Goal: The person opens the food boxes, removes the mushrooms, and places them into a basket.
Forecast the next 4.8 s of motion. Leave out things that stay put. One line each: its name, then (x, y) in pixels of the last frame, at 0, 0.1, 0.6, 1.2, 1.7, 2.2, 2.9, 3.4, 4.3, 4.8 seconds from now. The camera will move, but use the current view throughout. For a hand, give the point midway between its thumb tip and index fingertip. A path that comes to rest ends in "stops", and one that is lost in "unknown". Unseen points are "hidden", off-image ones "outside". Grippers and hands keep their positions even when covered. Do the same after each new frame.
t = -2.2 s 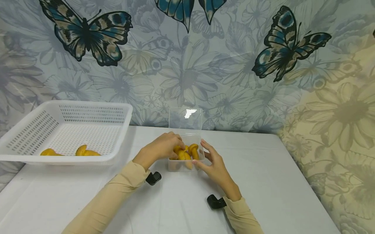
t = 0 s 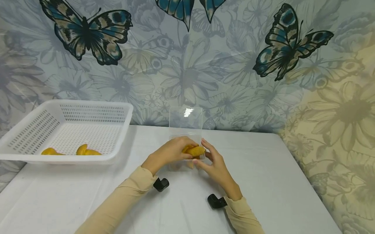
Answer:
yellow mushroom: (195, 151) (194, 150) (189, 143) (173, 136) (151, 133) (133, 133) (111, 131) (105, 137) (111, 143) (114, 144)
left hand: (200, 153) (200, 152) (194, 145) (178, 137) (158, 134) (137, 135) (117, 131) (110, 138) (111, 141) (111, 137)

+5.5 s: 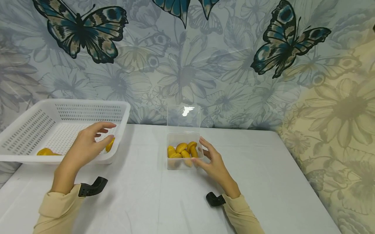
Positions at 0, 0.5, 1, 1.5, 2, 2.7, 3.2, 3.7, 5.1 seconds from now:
left hand: (118, 131) (133, 135) (153, 144) (173, 142) (191, 141) (198, 143) (199, 146) (199, 148) (191, 144)

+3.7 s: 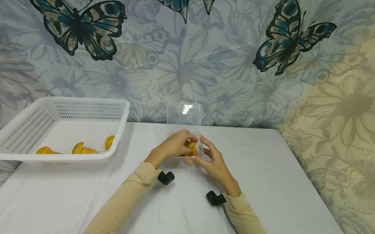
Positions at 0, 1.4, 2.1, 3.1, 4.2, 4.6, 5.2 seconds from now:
yellow mushroom: (193, 148) (186, 146) (179, 137) (149, 125) (101, 127) (94, 130) (90, 133)
left hand: (200, 147) (191, 143) (181, 135) (150, 123) (104, 124) (95, 126) (91, 129)

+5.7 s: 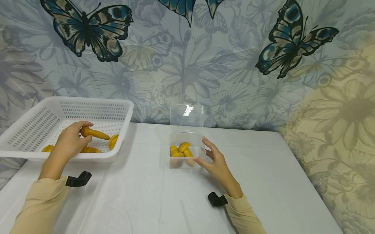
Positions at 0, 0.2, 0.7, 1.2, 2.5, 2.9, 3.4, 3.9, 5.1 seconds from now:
yellow mushroom: (95, 133) (94, 133) (101, 144) stops
left hand: (95, 131) (94, 132) (99, 133) (97, 127) (148, 126) (170, 131) (187, 137) (195, 141) (195, 144)

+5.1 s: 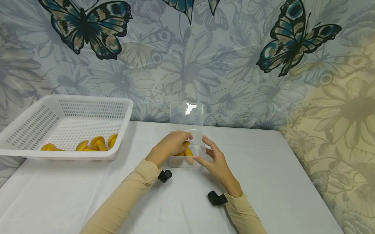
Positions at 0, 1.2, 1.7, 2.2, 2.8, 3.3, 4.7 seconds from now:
yellow mushroom: (187, 151) (190, 150) (188, 148) (186, 144) (172, 136) (151, 133) (95, 128)
left hand: (195, 143) (197, 146) (194, 145) (192, 142) (177, 133) (156, 131) (95, 126)

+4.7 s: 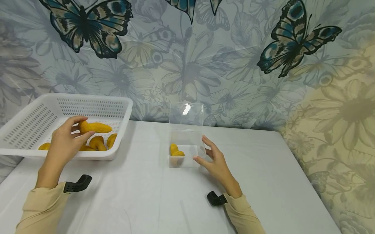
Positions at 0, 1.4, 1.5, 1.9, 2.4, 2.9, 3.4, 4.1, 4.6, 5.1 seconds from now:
yellow mushroom: (94, 127) (92, 135) stops
left hand: (94, 126) (92, 128) (91, 128) (96, 126) (116, 129) (140, 136) (168, 138) (188, 143) (191, 152) (190, 157)

